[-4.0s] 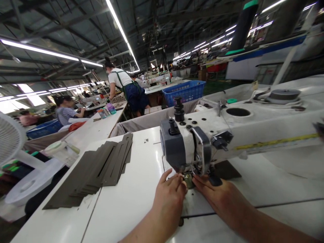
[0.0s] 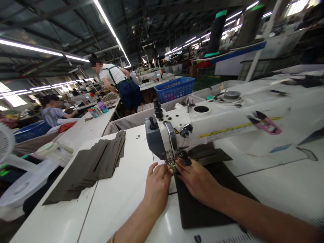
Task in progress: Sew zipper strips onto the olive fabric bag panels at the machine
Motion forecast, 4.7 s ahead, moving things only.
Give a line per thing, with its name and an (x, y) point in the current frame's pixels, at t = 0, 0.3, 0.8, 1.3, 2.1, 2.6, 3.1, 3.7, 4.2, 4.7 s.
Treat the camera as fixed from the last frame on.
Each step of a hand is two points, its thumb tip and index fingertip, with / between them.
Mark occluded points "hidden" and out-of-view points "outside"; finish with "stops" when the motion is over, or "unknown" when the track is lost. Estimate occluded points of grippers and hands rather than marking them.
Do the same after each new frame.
olive fabric panel with zipper and slotted trim: (215, 186) (215, 183) (219, 182) (208, 185) (205, 175) (205, 172) (189, 190) (188, 216) (203, 191) (201, 194)
left hand: (170, 174)/(174, 172) (171, 173)/(175, 172) (174, 173)/(175, 172) (171, 170)/(173, 170) (169, 169)/(171, 171) (166, 167)/(171, 169) (172, 201)/(176, 200) (180, 191)/(183, 191) (166, 182)/(171, 184) (174, 190)/(179, 180)
right hand: (181, 173)/(174, 166) (180, 174)/(174, 166) (180, 174)/(174, 164) (180, 170)/(174, 167) (179, 166)/(173, 170) (178, 163)/(176, 160) (200, 200)/(199, 210) (198, 192)/(206, 205) unknown

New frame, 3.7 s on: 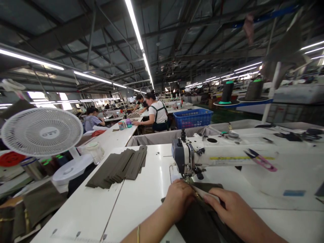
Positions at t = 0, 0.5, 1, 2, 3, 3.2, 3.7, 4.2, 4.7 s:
olive fabric panel with zipper and slotted trim: (200, 216) (214, 203) (213, 211) (212, 211) (219, 221) (216, 218) (216, 205) (211, 198) (209, 191)
left hand: (195, 200)/(197, 200) (184, 189)/(187, 192) (189, 201)/(194, 194) (189, 203)/(193, 199) (188, 198)/(194, 194) (187, 197)/(194, 193) (190, 206)/(195, 199) (189, 196)/(194, 191) (185, 188)/(190, 189)

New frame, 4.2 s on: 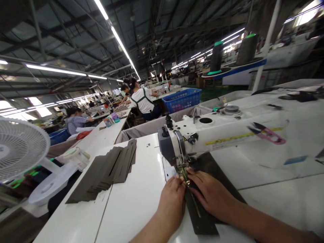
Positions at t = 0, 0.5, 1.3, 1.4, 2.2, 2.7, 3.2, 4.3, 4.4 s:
olive fabric panel with zipper and slotted trim: (209, 188) (206, 179) (207, 180) (209, 180) (201, 167) (206, 172) (202, 166) (205, 166) (205, 166)
left hand: (185, 191)/(189, 183) (179, 182)/(185, 181) (183, 194)/(190, 189) (184, 195)/(190, 189) (184, 194)/(185, 184) (185, 189)/(189, 189) (181, 180)/(185, 180) (181, 177)/(183, 179) (181, 177)/(183, 179)
right hand: (194, 186)/(186, 178) (188, 173)/(184, 171) (200, 213)/(188, 193) (200, 213)/(187, 193) (194, 186)/(189, 192) (199, 191)/(186, 187) (194, 181)/(182, 177) (194, 172)/(185, 174) (193, 172)/(185, 175)

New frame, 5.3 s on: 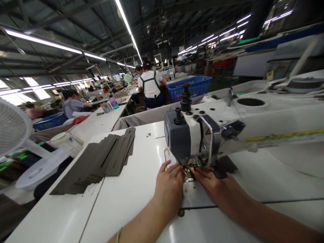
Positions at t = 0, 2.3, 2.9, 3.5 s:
olive fabric panel with zipper and slotted trim: (223, 165) (245, 208) (245, 203) (239, 198)
left hand: (183, 175)/(188, 178) (184, 192)/(189, 184) (188, 183)/(192, 180) (189, 179)/(191, 176)
right hand: (202, 174)/(191, 175) (230, 163)/(233, 172) (202, 180)/(190, 175) (201, 175)/(189, 173)

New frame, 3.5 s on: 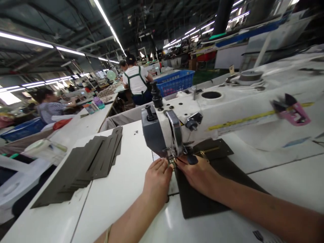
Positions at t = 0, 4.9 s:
right hand: (183, 165)/(172, 165) outside

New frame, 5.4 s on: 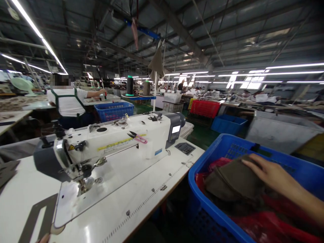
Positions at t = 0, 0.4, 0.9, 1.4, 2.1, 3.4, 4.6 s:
olive fabric panel with zipper: (234, 182) (216, 176) (151, 208) (123, 206) (121, 207) (113, 217) (111, 222)
olive slotted zipper trim strip: (38, 219) (38, 219) (38, 219) (38, 219) (38, 219) outside outside
right hand: (243, 165)/(242, 163) (203, 136)/(200, 137) (148, 173)/(151, 176) (126, 190)/(129, 183) (107, 203)/(97, 197) (91, 223)/(81, 211) (88, 230)/(74, 217)

